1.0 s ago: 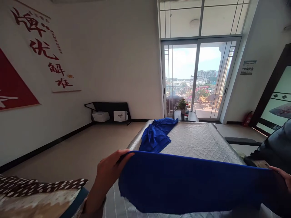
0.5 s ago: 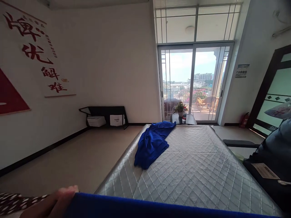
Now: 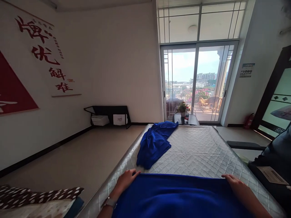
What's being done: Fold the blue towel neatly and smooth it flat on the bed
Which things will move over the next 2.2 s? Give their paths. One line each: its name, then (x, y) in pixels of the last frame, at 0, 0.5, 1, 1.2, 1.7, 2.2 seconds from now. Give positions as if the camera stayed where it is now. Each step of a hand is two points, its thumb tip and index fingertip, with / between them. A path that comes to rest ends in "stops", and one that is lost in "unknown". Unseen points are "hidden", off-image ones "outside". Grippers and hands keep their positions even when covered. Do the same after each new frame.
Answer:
smooth blue towel: (182, 195) (183, 190) (180, 184) (180, 184) (180, 184) (183, 194)
crumpled blue cloth: (156, 143) (156, 143) (159, 135) (158, 135) (156, 137) (154, 139)
left hand: (140, 171)/(137, 177) (154, 158)/(146, 149) (158, 149)/(154, 144) (156, 149)/(151, 144) (145, 150)/(142, 147) (137, 167)/(138, 167)

